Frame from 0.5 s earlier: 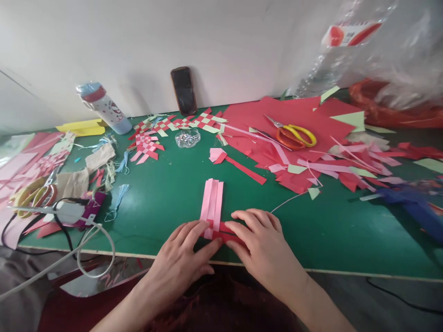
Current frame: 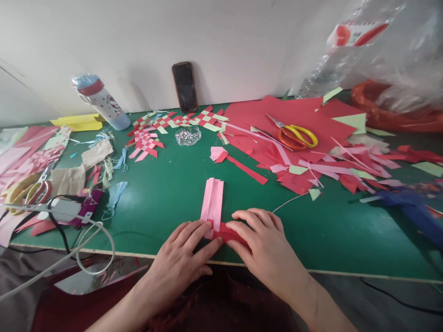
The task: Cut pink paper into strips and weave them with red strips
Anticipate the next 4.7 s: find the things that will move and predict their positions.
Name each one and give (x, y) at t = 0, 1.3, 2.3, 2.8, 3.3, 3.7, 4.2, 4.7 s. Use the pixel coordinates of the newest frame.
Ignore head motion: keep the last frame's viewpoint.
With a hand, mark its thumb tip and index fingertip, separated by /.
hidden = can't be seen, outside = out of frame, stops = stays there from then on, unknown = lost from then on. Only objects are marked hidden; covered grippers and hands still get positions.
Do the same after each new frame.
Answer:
woven pink and red paper strips: (215, 219) (218, 237) (213, 245) (193, 218) (194, 213) (189, 202) (212, 208) (211, 215)
left hand: (211, 265)/(223, 239) (205, 264)/(220, 254) (193, 248)/(200, 244) (189, 226)/(183, 221) (189, 223)/(182, 219) (184, 213)/(183, 211) (201, 221)/(211, 215) (213, 248)/(211, 224)
right hand: (232, 234)/(228, 229) (266, 270)/(250, 259) (242, 323)/(230, 319) (224, 280)/(211, 275) (208, 243)/(192, 226) (209, 228)/(192, 211) (236, 198)/(215, 186) (257, 195)/(248, 187)

